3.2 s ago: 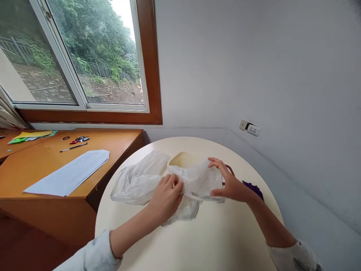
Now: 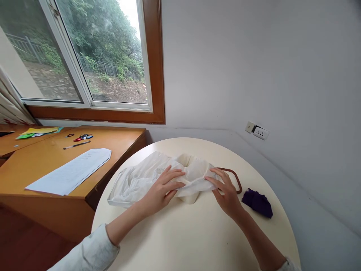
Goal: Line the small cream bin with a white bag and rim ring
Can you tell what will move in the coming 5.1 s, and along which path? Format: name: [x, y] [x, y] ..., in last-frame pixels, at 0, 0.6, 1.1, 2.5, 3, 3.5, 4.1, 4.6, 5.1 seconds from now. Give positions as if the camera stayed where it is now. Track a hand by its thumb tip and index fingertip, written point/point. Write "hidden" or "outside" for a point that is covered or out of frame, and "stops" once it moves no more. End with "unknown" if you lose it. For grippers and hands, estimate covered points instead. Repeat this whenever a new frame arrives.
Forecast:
small cream bin: [188, 179] [188, 179] [188, 179] [188, 184] [187, 186] [188, 186] [190, 188] stops
white plastic bin liner: [192, 178] [188, 184] [188, 184] [188, 190] [188, 192] stops
left hand: [176, 188]/[187, 186] [179, 204]/[185, 207] [178, 206]/[184, 209] [169, 160]/[181, 161] [171, 170]/[179, 172] [166, 175]/[169, 170] [184, 156]/[189, 158] [178, 158]/[182, 158] [187, 165]/[186, 159]
right hand: [213, 186]/[204, 178] [209, 210]/[203, 212] [204, 205]/[200, 207] [209, 165]/[199, 160] [204, 170]/[195, 169] [207, 168]/[202, 166] [203, 160]/[202, 162] [208, 158]/[207, 160] [200, 166]/[197, 156]

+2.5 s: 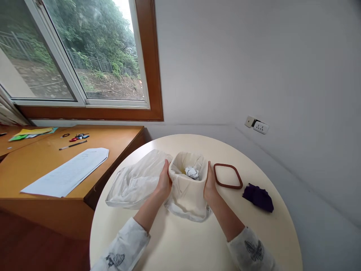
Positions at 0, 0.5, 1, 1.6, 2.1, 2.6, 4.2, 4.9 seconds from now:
white plastic bin liner: [188, 189] [188, 191] [190, 191] [189, 193] [190, 192] [190, 193] stops
left hand: [168, 159]/[180, 159] [170, 169]/[179, 170] [166, 174]/[168, 169] [183, 154]/[189, 156] [177, 156]/[182, 156] [186, 163]/[185, 157] unknown
right hand: [209, 162]/[198, 158] [204, 167]/[195, 166] [207, 165]/[202, 163] [203, 157]/[201, 159] [208, 155]/[207, 157] [200, 163]/[197, 154] [213, 174]/[208, 167] [225, 182]/[222, 182]

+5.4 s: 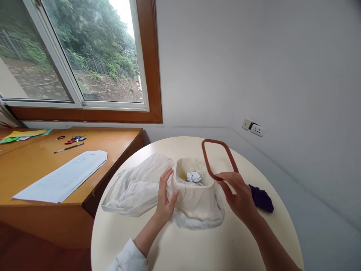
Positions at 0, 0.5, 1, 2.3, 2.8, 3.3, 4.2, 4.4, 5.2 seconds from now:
brown rim ring: [220, 160] [194, 171] [191, 173] [193, 183] [191, 168] [193, 169] [194, 170] [193, 169] [189, 169]
left hand: [177, 189]/[173, 171] [176, 193]/[168, 172] [184, 197]/[173, 176] [172, 182]/[171, 170] [178, 175]/[175, 160] [180, 175]/[178, 161] [178, 176]/[182, 167] [178, 176]/[181, 165] [181, 181]/[180, 167]
right hand: [221, 183]/[217, 178] [202, 193]/[193, 192] [195, 196]/[187, 195] [201, 157]/[196, 154] [208, 157]/[202, 158] [209, 159]/[203, 161] [206, 159]/[198, 155] [202, 158]/[196, 154] [186, 176]/[187, 160]

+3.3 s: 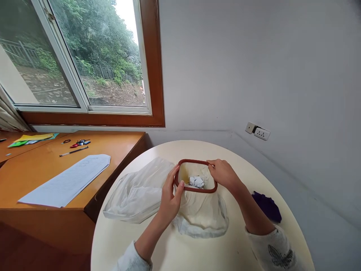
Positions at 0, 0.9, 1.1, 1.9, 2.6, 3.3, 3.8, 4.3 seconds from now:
small cream bin: [196, 193] [197, 192] [196, 192] [194, 192] [196, 194] [202, 199] [199, 194] [198, 193]
brown rim ring: [196, 175] [197, 176] [196, 175] [192, 175] [195, 177] [202, 181] [199, 179] [198, 177]
left hand: [183, 182]/[180, 167] [180, 182]/[185, 173] [181, 183]/[184, 171] [183, 187]/[182, 173] [186, 193]/[187, 181] [197, 213]/[196, 194] [194, 210]/[189, 187] [179, 215]/[175, 189]
right hand: [212, 165]/[206, 166] [209, 164]/[201, 160] [205, 164]/[199, 160] [189, 183]/[189, 166] [197, 177]/[194, 162] [229, 183]/[229, 172] [207, 210]/[211, 188] [200, 208]/[202, 189]

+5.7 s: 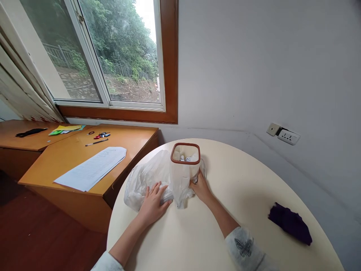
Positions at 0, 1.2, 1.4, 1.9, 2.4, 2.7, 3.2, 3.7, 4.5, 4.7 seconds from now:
purple cloth: [290, 223] [293, 221] [288, 220] [216, 225] [179, 208] [175, 206] stops
left hand: [170, 199]/[168, 187] [187, 212]/[191, 202] [186, 204]/[190, 199] [184, 197]/[190, 188] [173, 202]/[176, 201] [168, 205]/[172, 203] [209, 258]/[214, 224] unknown
right hand: [188, 180]/[196, 164] [278, 225]/[271, 209] [286, 233]/[282, 219] [223, 249]/[213, 231] [178, 228]/[174, 214] [176, 224]/[172, 207] [235, 252]/[229, 221] unknown

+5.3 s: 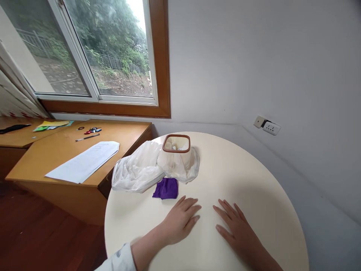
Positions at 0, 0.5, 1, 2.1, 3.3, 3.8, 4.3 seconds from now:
small cream bin: [177, 156] [177, 156] [176, 156] [200, 182] [198, 185] [200, 186] [201, 187]
white plastic bin liner: [179, 163] [179, 163] [176, 163] [202, 191] [202, 196] stops
brown rim ring: [177, 143] [177, 143] [176, 143] [202, 165] [199, 166] [202, 160] [244, 157]
purple cloth: [166, 188] [164, 187] [162, 189] [158, 192] stops
left hand: [196, 218]/[203, 207] [178, 195]/[184, 192] [175, 194]/[179, 190] [195, 195]/[181, 160] [197, 199]/[184, 165] unknown
right hand: [220, 227]/[213, 207] [213, 204]/[206, 192] [175, 153]/[174, 150] [210, 182]/[207, 182] [203, 179]/[204, 181] [209, 171]/[209, 175] [241, 166]/[240, 167]

